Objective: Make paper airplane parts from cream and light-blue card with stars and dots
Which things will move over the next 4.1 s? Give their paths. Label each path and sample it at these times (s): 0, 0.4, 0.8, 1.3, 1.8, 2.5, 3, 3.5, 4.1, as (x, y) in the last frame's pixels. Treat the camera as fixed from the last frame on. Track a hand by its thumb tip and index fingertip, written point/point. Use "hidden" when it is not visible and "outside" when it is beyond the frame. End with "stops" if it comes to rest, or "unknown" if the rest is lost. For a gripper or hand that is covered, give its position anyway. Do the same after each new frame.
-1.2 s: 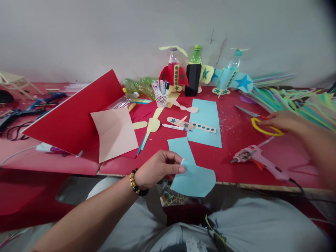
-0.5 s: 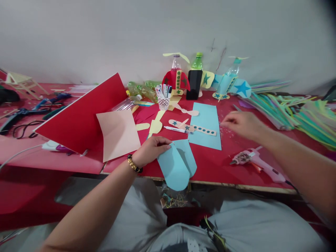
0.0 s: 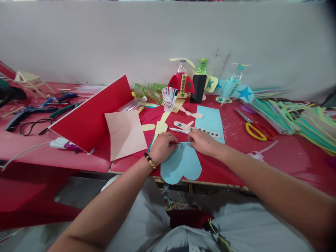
light-blue rounded card wing: (173, 165) (176, 165) (181, 159) (182, 157) stops
cream card piece with stars: (183, 126) (183, 126) (185, 126) (199, 130) (179, 146) stops
cream card strip with dots: (209, 133) hidden hidden hidden (208, 132) (201, 131) (183, 141) stops
cream card propeller cutout: (191, 113) (191, 113) (191, 113) (191, 113) (191, 113) (191, 113) (189, 113) (196, 103) (187, 139)
left hand: (177, 146)/(179, 145) (176, 147)/(179, 144) (171, 146)/(178, 139) (171, 145)/(177, 137) (171, 140)/(176, 134) (168, 142)/(175, 132) (167, 139)/(173, 130) (166, 137)/(172, 131) (178, 127)/(177, 123)
right hand: (190, 144)/(190, 143) (196, 129)/(194, 126) (194, 121)/(191, 123) (202, 131)/(205, 134) (207, 130)/(209, 126) (204, 135)/(207, 135) (197, 115)/(198, 112) (201, 107)/(203, 109) (196, 141)/(197, 142)

